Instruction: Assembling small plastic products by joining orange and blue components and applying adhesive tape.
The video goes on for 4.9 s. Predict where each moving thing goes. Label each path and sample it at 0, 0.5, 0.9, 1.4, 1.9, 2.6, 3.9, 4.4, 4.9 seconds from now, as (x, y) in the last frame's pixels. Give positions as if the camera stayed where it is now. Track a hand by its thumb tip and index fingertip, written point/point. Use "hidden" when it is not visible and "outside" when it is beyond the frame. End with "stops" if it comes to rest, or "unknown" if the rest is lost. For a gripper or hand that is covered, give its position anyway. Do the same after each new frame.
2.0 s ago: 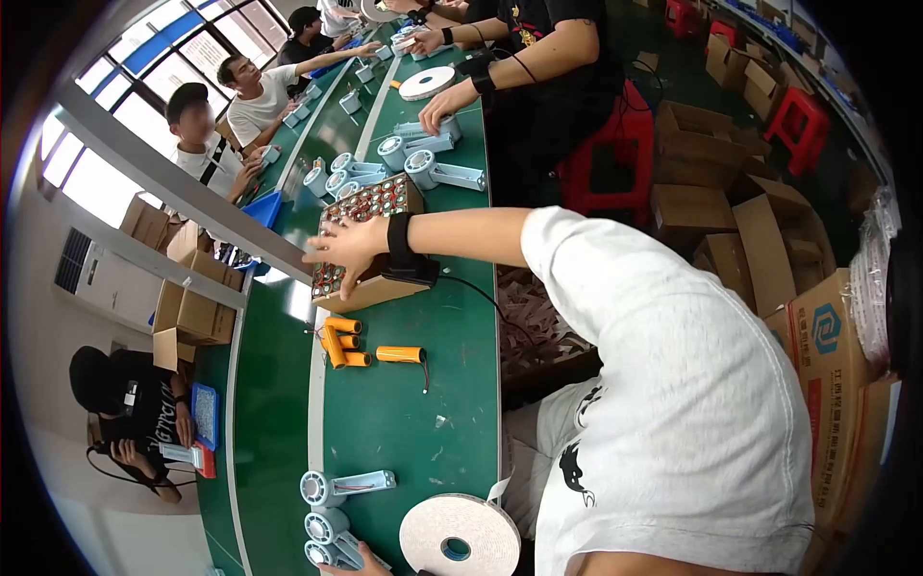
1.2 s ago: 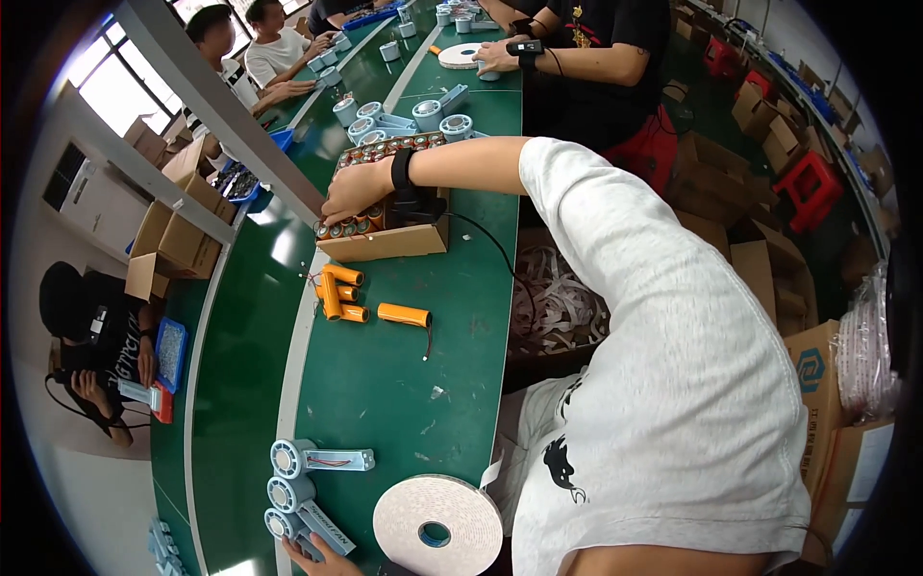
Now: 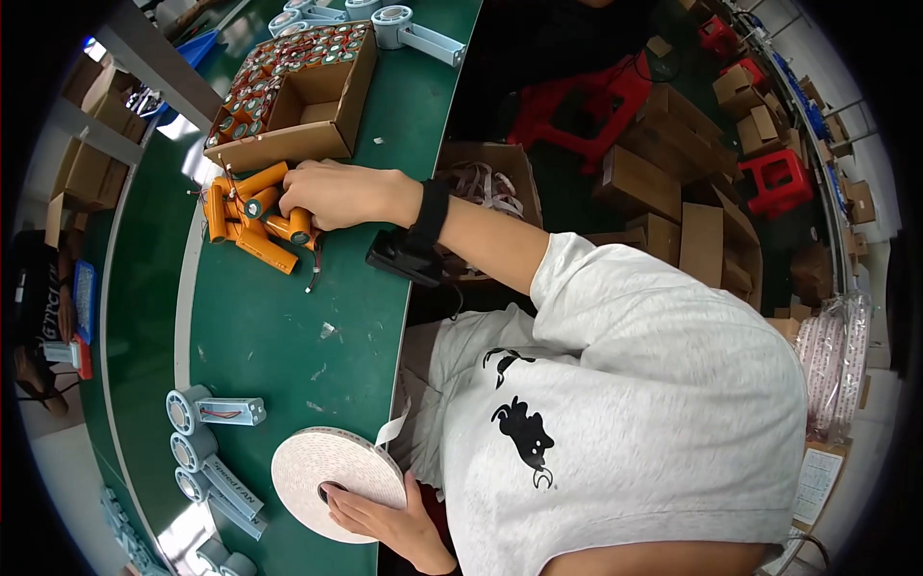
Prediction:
white foam tape roll: (337, 484) (243, 489) (197, 492) (204, 528) (217, 475) (242, 463) (331, 534) (329, 542) (329, 542)
light blue fan housing: (213, 410) (213, 410) (213, 410) (213, 410) (213, 410) (213, 410) (213, 410) (259, 410) (250, 415)
orange battery with wire: (298, 225) (368, 435) (337, 349) (280, 376) (218, 404) (222, 378) hidden (262, 382) (233, 410)
left hand: (412, 475)/(331, 481) (334, 479)/(212, 534) (234, 480)/(162, 497) (205, 547)/(180, 538) (217, 489)/(178, 492) (303, 419)/(213, 468) (345, 535)/(308, 545) (263, 427)/(247, 392) (257, 417)/(250, 411)
right hand: (302, 218)/(299, 211) (354, 481)/(340, 463) (335, 414)/(340, 408) (286, 340)/(291, 347) (245, 436)/(228, 407) (226, 400)/(230, 386) (285, 435)/(287, 428) (275, 385)/(257, 367) (256, 402)/(250, 393)

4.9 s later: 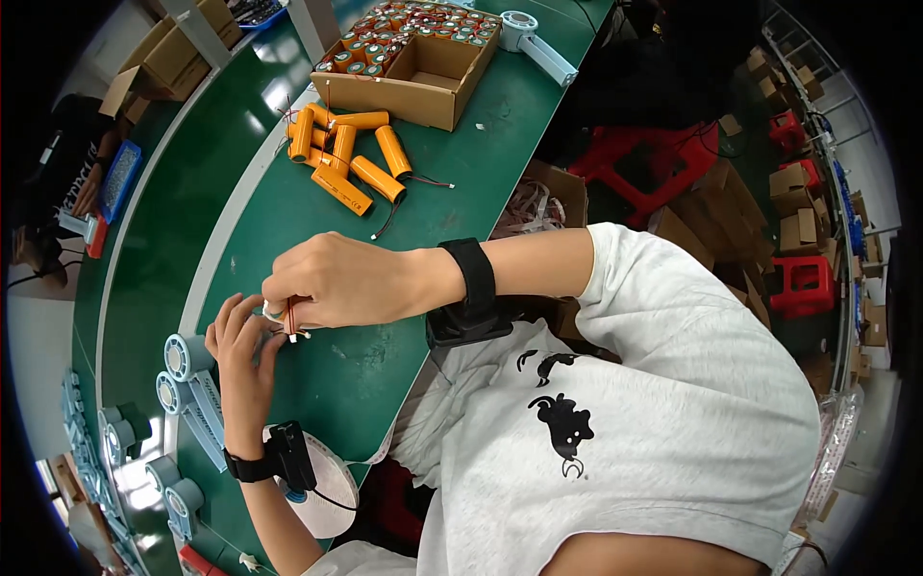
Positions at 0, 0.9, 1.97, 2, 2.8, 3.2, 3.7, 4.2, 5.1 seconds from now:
white foam tape roll: (317, 490) (317, 490) (317, 490) (317, 490) (317, 490) (317, 490) (317, 490) (327, 499) (208, 412)
light blue fan housing: (280, 331) (282, 335) (277, 330) (278, 330) (290, 319) (179, 168) (289, 70) stops
orange battery with wire: (293, 308) hidden hidden hidden (303, 307) (190, 161) (237, 136) stops
orange battery with wire: (342, 190) (342, 190) (342, 190) (342, 190) (342, 190) (346, 189) (357, 262) (354, 453) (327, 305)
left hand: (276, 339)/(272, 331) (257, 314)/(251, 316) (243, 317)/(248, 310) (239, 315)/(245, 307) (257, 345)/(236, 293) (158, 222)/(142, 190) (310, 485)/(257, 483) (351, 506)/(270, 507) (263, 386)/(161, 436)
right hand: (293, 320)/(290, 308) (292, 319)/(283, 311) (295, 306)/(287, 300) (290, 306)/(281, 300) (316, 306)/(285, 300) (320, 154)/(334, 147) (358, 288)/(355, 269) (372, 483)/(373, 461) (332, 348)/(307, 307)

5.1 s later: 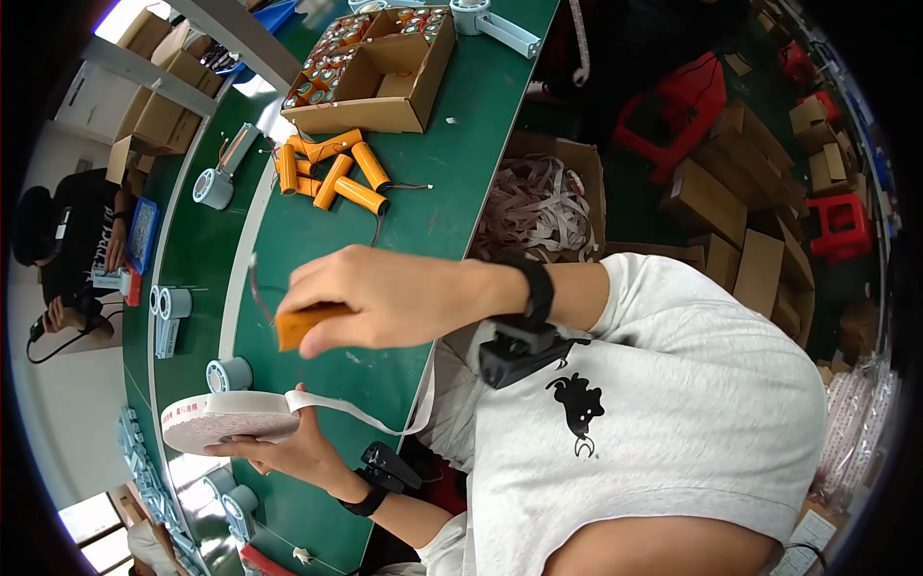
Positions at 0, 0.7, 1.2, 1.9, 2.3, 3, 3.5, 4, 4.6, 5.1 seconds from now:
white foam tape roll: (231, 422) (236, 414) (261, 409) (325, 489) (325, 489) (325, 489) (325, 489) (325, 489) (313, 483) (226, 502)
light blue fan housing: (228, 376) (228, 376) (228, 376) (228, 376) (295, 374) (298, 365) (274, 374) (181, 294) (209, 215) (209, 215)
orange battery with wire: (310, 325) (249, 346) (253, 336) (298, 342) (325, 345) hidden hidden (185, 274) (216, 191) (216, 191)
orange battery with wire: (361, 196) (361, 196) (361, 196) (361, 196) (361, 196) (361, 196) (361, 196) (360, 204) (356, 362) (394, 355)
left hand: (290, 395)/(205, 447) (294, 373)/(212, 417) (331, 376)/(238, 384) (270, 479)/(223, 443) (314, 388)/(291, 346) (312, 363)/(308, 356) (302, 368)/(284, 349) (180, 324)/(164, 302) (376, 491)/(320, 491) (266, 450)/(226, 487)
right hand: (316, 361)/(297, 329) (255, 363)/(245, 339) (240, 326)/(238, 316) (300, 447)/(297, 435) (345, 338)/(317, 344) (348, 343)/(339, 341) (323, 351)/(322, 345) (366, 185)/(360, 182) (365, 385)/(349, 371) (403, 399)/(401, 382)

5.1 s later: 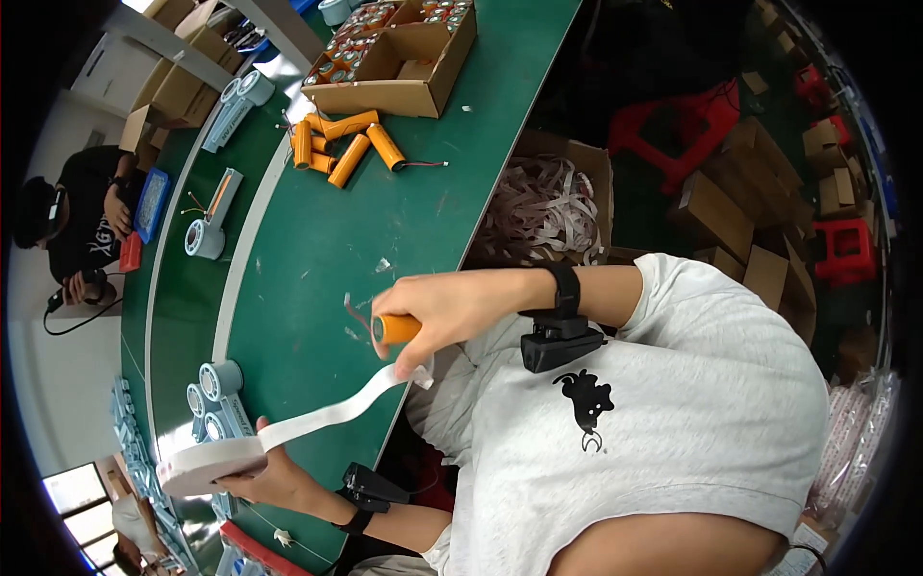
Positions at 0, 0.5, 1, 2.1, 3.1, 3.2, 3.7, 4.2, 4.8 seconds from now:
white foam tape roll: (212, 467) (269, 367) (336, 325) (355, 260) stops
light blue fan housing: (226, 395) (226, 395) (226, 395) (317, 389) (315, 405) (315, 407) (327, 399) (329, 392) (302, 416)
orange battery with wire: (397, 328) (296, 308) (310, 132) (310, 351) (309, 410) (309, 415) (346, 401) (344, 385) (339, 389)
left hand: (258, 418)/(214, 454) (346, 354)/(262, 372) (382, 316)/(316, 326) (319, 399)/(303, 382) (303, 388)/(294, 373) (302, 389)/(293, 372) (301, 387)/(293, 371) (293, 383)/(287, 365) (304, 384)/(295, 369)
right hand: (402, 372)/(402, 356) (291, 325)/(285, 298) (318, 104)/(309, 104) (318, 352)/(301, 343) (336, 389)/(328, 389) (340, 397)/(334, 393) (342, 375)/(327, 374) (335, 373)/(322, 377) (351, 398)/(343, 387)

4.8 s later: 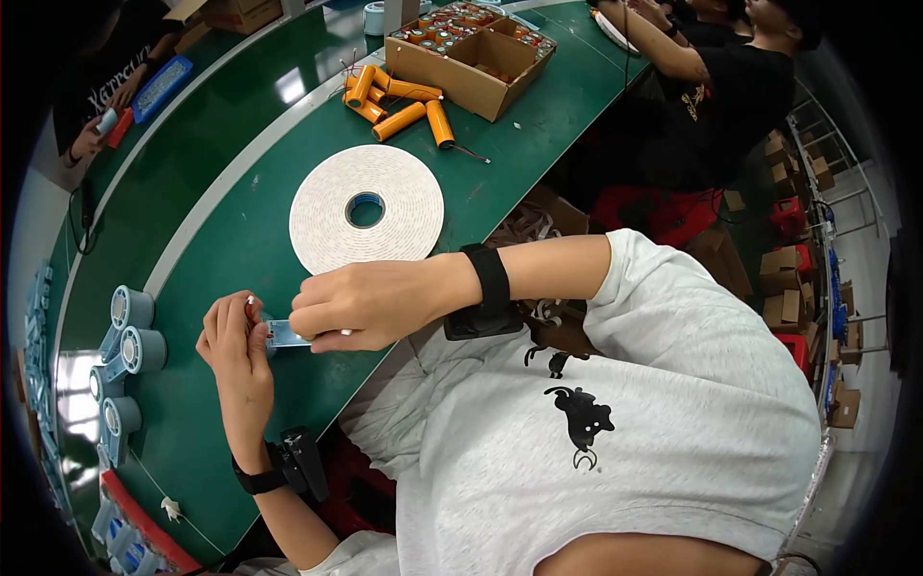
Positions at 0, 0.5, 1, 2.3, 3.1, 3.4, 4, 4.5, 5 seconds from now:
white foam tape roll: (366, 210) (366, 210) (366, 210) (181, 227) (188, 276) (236, 243) (317, 208) stops
light blue fan housing: (284, 334) (295, 329) (145, 202) (331, 33) stops
light blue fan housing: (140, 351) (140, 351) (140, 351) (140, 351) (140, 351) (140, 351) (145, 353) (293, 338) (283, 337)
orange battery with wire: (327, 325) (321, 326) (175, 181) (355, 19) stops
orange battery with wire: (440, 124) (440, 124) hidden (412, 225) (314, 127) (305, 119) (457, 102) (413, 185) (312, 271)
left hand: (257, 326)/(252, 304) (253, 338)/(243, 308) (124, 243)/(102, 213) (263, 245)/(181, 224) (269, 278)/(190, 276) (320, 255)/(238, 250) (141, 371)/(124, 329) (257, 342)/(220, 315) (269, 369)/(266, 354)
right hand: (320, 351)/(317, 333) (320, 340)/(287, 344) (392, 134)/(369, 114) (346, 288)/(352, 280) (278, 149)/(276, 139) (264, 104)/(254, 114) (445, 96)/(430, 76) (336, 270)/(304, 242) (302, 338)/(272, 330)

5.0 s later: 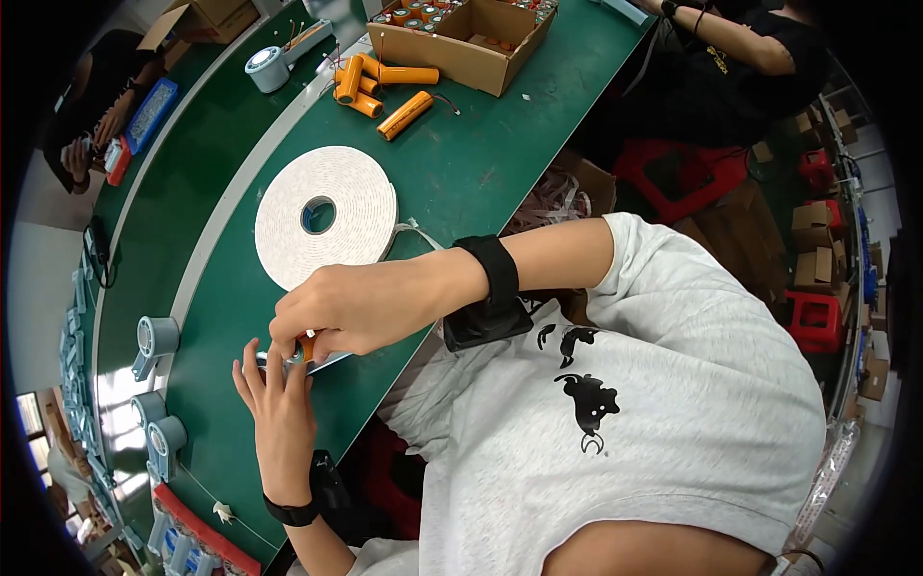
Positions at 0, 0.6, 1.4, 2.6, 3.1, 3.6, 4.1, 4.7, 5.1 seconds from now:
white foam tape roll: (325, 217) (325, 217) (325, 217) (325, 217) (290, 225) (240, 269) (180, 353) (204, 317) (212, 287)
light blue fan housing: (306, 363) (294, 390) (291, 381) (214, 139) (369, 34) stops
orange battery with wire: (307, 347) hidden hidden (233, 120) (401, 19) stops
orange battery with wire: (405, 115) (405, 115) (405, 115) (403, 117) (482, 139) (393, 245) (409, 181) (422, 135) (363, 167)
left hand: (300, 380)/(296, 368) (276, 370)/(269, 356) (267, 360)/(265, 367) (199, 210)/(169, 179) (327, 283)/(280, 231) (305, 277)/(228, 268) (216, 314)/(175, 332) (262, 290)/(197, 310) (299, 278)/(203, 294)
right hand: (324, 361)/(295, 357) (323, 350)/(309, 351) (334, 351)/(323, 350) (404, 131)/(391, 121) (469, 141)/(455, 131) (352, 272)/(343, 252) (375, 225)/(392, 221) (420, 165)/(420, 148) (356, 179)/(348, 152)

